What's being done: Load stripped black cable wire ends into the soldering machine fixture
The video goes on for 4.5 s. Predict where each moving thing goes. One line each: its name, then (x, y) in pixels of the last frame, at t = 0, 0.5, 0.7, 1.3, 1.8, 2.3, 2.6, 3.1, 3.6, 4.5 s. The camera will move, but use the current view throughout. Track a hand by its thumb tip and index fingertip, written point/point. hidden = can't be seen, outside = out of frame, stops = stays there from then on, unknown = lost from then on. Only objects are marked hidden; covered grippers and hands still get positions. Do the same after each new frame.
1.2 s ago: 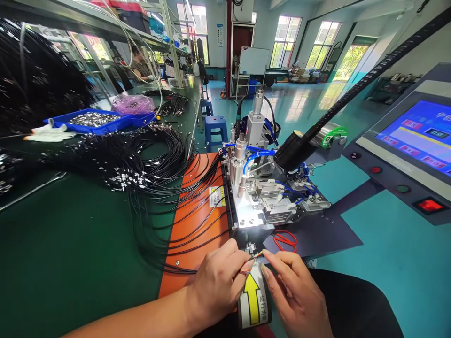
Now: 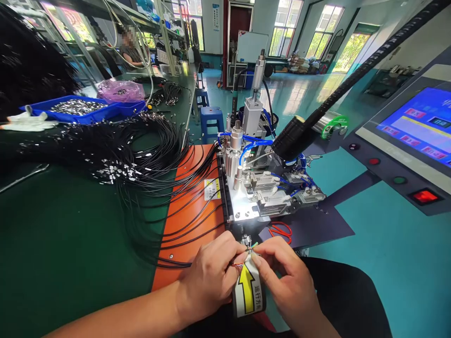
black cable with stripped wire ends: (168, 268) (167, 267) (166, 267) (167, 266) (168, 266) (168, 266) (167, 263) (169, 260) stops
left hand: (242, 257)/(248, 261) (242, 259)/(249, 262) (243, 260)/(251, 263) (241, 257)/(241, 268) (244, 259)/(251, 261) (242, 257)/(249, 260) (232, 254)/(247, 249) (232, 248)/(246, 245) stops
right hand: (255, 258)/(251, 262) (255, 254)/(254, 262) (255, 252)/(255, 261) (249, 246)/(249, 256) (260, 246)/(260, 252) (256, 239)/(260, 255) (255, 235)/(257, 248) (252, 232)/(252, 244) stops

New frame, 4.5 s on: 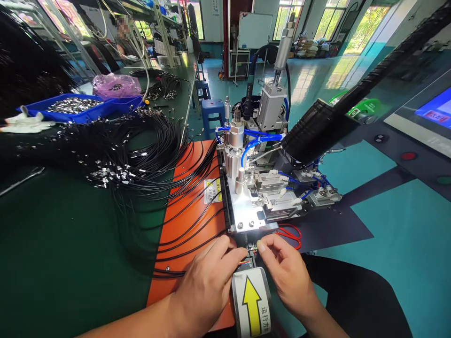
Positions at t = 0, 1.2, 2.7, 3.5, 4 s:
black cable with stripped wire ends: (166, 271) (166, 270) (165, 276) (163, 276) (169, 259)
left hand: (234, 261)/(250, 257) (238, 262)/(251, 260) (233, 265)/(249, 257) (234, 264)/(249, 257) (230, 264)/(242, 263)

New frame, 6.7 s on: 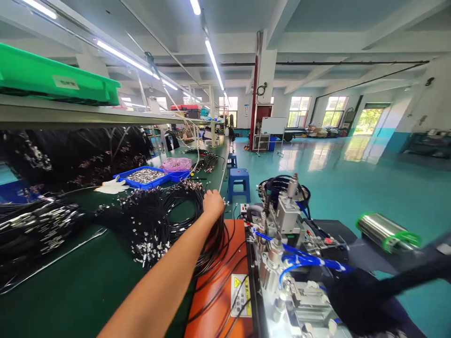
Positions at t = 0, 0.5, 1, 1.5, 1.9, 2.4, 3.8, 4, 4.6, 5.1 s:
coiled bundle of black cables: (192, 225) (199, 232) stops

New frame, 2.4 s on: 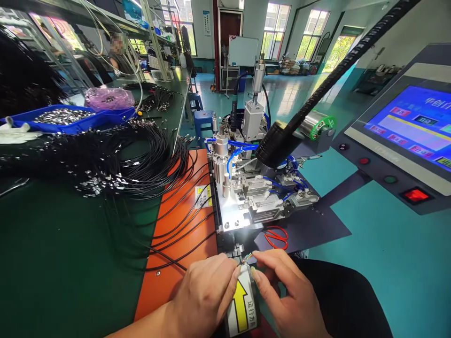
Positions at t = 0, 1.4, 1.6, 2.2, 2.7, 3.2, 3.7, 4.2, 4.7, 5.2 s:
left hand: (237, 277)/(236, 287) (236, 275)/(234, 285) (237, 276)/(234, 287) (237, 273)/(234, 288) (235, 274)/(235, 284) (236, 274)/(242, 278) (238, 277)/(243, 281) (237, 275)/(232, 288) (237, 275)/(234, 288) (234, 272)/(240, 277)
right hand: (258, 274)/(252, 260) (251, 265)/(245, 271) (248, 261)/(242, 268) (247, 258)/(245, 271) (246, 259)/(241, 269) (258, 256)/(255, 268) (264, 269)/(259, 272) (255, 265)/(251, 257) (250, 262)/(246, 268) (243, 255)/(241, 266)

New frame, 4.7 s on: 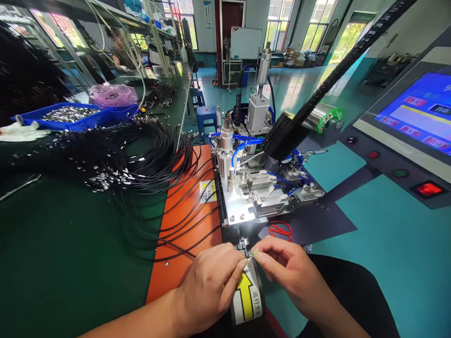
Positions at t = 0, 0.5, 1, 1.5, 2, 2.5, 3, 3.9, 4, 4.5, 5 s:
left hand: (242, 266)/(240, 278) (239, 263)/(246, 268) (239, 262)/(240, 272) (239, 264)/(238, 275) (238, 265)/(245, 266) (240, 267)/(242, 271) (241, 266)/(243, 267) (238, 263)/(243, 271) (240, 265)/(244, 273) (240, 266)/(242, 272) (243, 267)/(245, 274)
right hand: (255, 254)/(251, 260) (248, 248)/(246, 258) (250, 252)/(246, 263) (249, 251)/(247, 264) (246, 251)/(238, 257) (246, 249)/(239, 257) (247, 250)/(241, 259) (248, 240)/(248, 257) (247, 241)/(249, 259) (255, 259)/(251, 267) (254, 255)/(250, 263)

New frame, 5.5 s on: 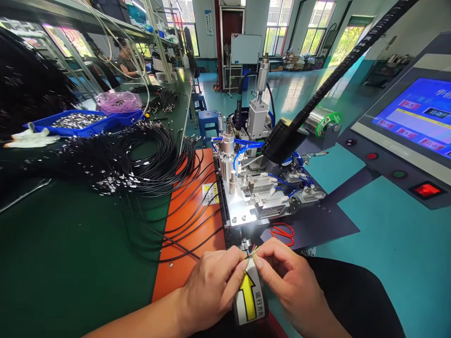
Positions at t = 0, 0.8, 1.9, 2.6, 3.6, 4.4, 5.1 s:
red-handled scissors: (281, 233) (281, 233) (295, 244) (264, 265) (271, 260) (283, 233) (283, 236)
right hand: (255, 258)/(254, 269) (270, 266)/(266, 269) (300, 250)/(293, 245) (267, 269)/(266, 256) (276, 263)/(271, 257) (285, 235)/(280, 230) (253, 252)/(251, 261)

